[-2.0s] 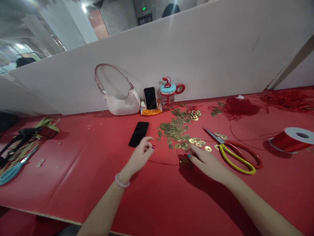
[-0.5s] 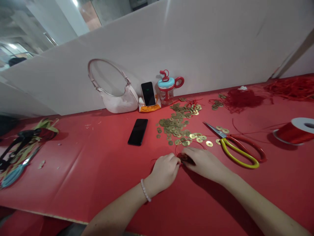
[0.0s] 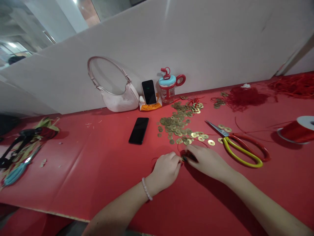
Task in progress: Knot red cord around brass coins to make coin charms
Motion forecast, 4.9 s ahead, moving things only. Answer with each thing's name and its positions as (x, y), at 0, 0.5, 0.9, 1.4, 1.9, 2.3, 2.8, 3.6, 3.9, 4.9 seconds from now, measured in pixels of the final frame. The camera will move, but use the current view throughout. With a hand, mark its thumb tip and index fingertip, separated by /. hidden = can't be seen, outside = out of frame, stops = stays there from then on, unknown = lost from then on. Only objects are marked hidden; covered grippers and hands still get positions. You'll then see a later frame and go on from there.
right hand: (190, 156)/(190, 158) (193, 155)/(191, 160) (193, 155)/(190, 161) (192, 155)/(188, 160) (191, 156)/(187, 160) (189, 156)/(185, 159) (188, 157)/(185, 162) (190, 156)/(187, 160) (188, 156)/(185, 159) (189, 158)/(179, 158)

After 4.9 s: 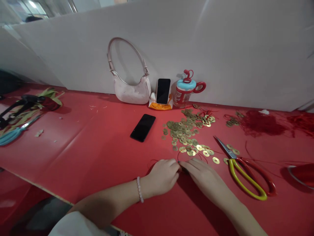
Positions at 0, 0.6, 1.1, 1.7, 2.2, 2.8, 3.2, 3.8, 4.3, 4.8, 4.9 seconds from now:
left hand: (177, 173)/(177, 172) (175, 170)/(175, 170) (176, 174)/(177, 172) (177, 172)/(176, 172) (165, 156)/(164, 157) (145, 136)/(145, 136) (163, 150)/(163, 150) (161, 148)/(161, 149) (161, 148)/(163, 149) (157, 144)/(159, 144) (154, 142)/(156, 142)
right hand: (190, 169)/(180, 167) (191, 170)/(182, 170) (190, 171)/(183, 172) (191, 172)/(181, 168) (191, 170)/(182, 166) (188, 167)/(184, 153) (188, 168)/(186, 156) (186, 167)/(184, 158) (183, 165)/(181, 158) (184, 167)/(184, 164) (184, 167)/(184, 164)

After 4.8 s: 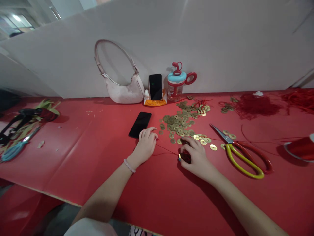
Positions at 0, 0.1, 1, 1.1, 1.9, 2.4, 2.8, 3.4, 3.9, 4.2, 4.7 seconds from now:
brass coin charm tied with red cord: (184, 156) (184, 156) (185, 158) (185, 158) (185, 158) (185, 161) (186, 167) (188, 153) (189, 150) (190, 152) (187, 151)
left hand: (154, 139)/(157, 139) (152, 137)/(154, 137) (160, 143)/(162, 140) (160, 144)/(162, 142) (163, 150)/(163, 143) (167, 153)/(166, 153) (170, 150)/(172, 151) (185, 156)/(183, 148) (191, 152)/(187, 152) (190, 155)/(187, 155) (188, 153)/(184, 152)
right hand: (183, 157)/(183, 155) (183, 158)/(183, 155) (184, 159)/(184, 156) (184, 159)/(184, 156) (184, 159)/(185, 157) (185, 163)/(185, 161) (181, 158)/(179, 161) (192, 147)/(191, 147) (194, 143)/(192, 146) (192, 144)/(192, 146) (191, 145)/(193, 146)

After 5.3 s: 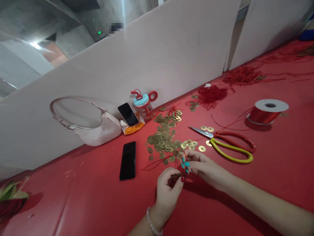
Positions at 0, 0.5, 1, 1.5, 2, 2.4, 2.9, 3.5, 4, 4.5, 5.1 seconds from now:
brass coin charm tied with red cord: (181, 174) (179, 178) (177, 177) (177, 178) (175, 177) (175, 176) (175, 176) (173, 173) (175, 174) (173, 172) (178, 178)
left hand: (182, 177)/(182, 178) (184, 178)/(184, 179) (182, 177)/(183, 178) (182, 179)/(184, 178) (182, 174)/(182, 174) (183, 174)/(182, 176) (184, 175)/(182, 175) (181, 172)/(179, 172) (183, 174)/(181, 174) (180, 171)/(178, 170) (184, 178)/(186, 177)
right hand: (183, 166)/(185, 163) (181, 168)/(184, 165) (179, 164)/(183, 159) (177, 171)/(183, 172) (181, 166)/(177, 164) (187, 151)/(186, 150) (211, 128)/(212, 125) (196, 163)/(190, 163) (187, 168)/(183, 170) (191, 167)/(187, 171) (192, 168)/(185, 173)

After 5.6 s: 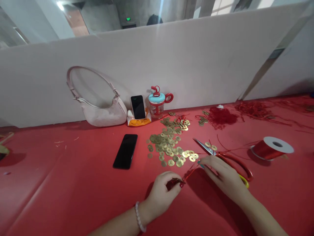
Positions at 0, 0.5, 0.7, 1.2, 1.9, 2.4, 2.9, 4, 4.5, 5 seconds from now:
brass coin charm tied with red cord: (176, 182) (176, 184) (176, 183) (176, 182) (177, 183) (177, 183) (178, 184) (171, 176) stops
left hand: (181, 184)/(183, 184) (181, 187)/(187, 184) (181, 185)/(186, 183) (181, 184)/(186, 182) (182, 184)/(186, 180) (181, 184)/(186, 181) (185, 190)/(188, 184) (176, 176)/(180, 173) stops
right hand: (204, 167)/(199, 166) (192, 177)/(188, 180) (192, 180)/(188, 180) (191, 182)/(188, 185) (192, 183)/(185, 182) (194, 184)/(186, 180) (189, 179)/(187, 181) (214, 169)/(208, 178) (194, 199)/(209, 214) (211, 204)/(222, 215)

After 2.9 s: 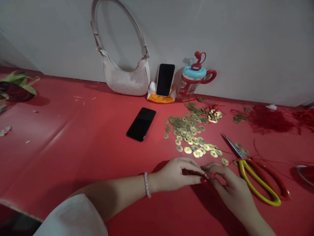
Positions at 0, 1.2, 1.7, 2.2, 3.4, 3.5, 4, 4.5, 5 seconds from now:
brass coin charm tied with red cord: (194, 173) (188, 163) (189, 165) (189, 164) (193, 173) stops
left hand: (205, 182)/(210, 177) (196, 165)/(201, 163) (196, 167)/(201, 164) (197, 167)/(202, 165) (197, 175)/(205, 176) (198, 176)/(205, 177) (200, 179)/(205, 178) stops
right hand: (210, 173)/(207, 173) (254, 175)/(237, 180) (218, 195)/(229, 214) (250, 212)/(247, 223) (208, 179)/(201, 176) (208, 179)/(201, 177) (206, 176)/(201, 175) (214, 176)/(212, 177) (270, 161)/(259, 163)

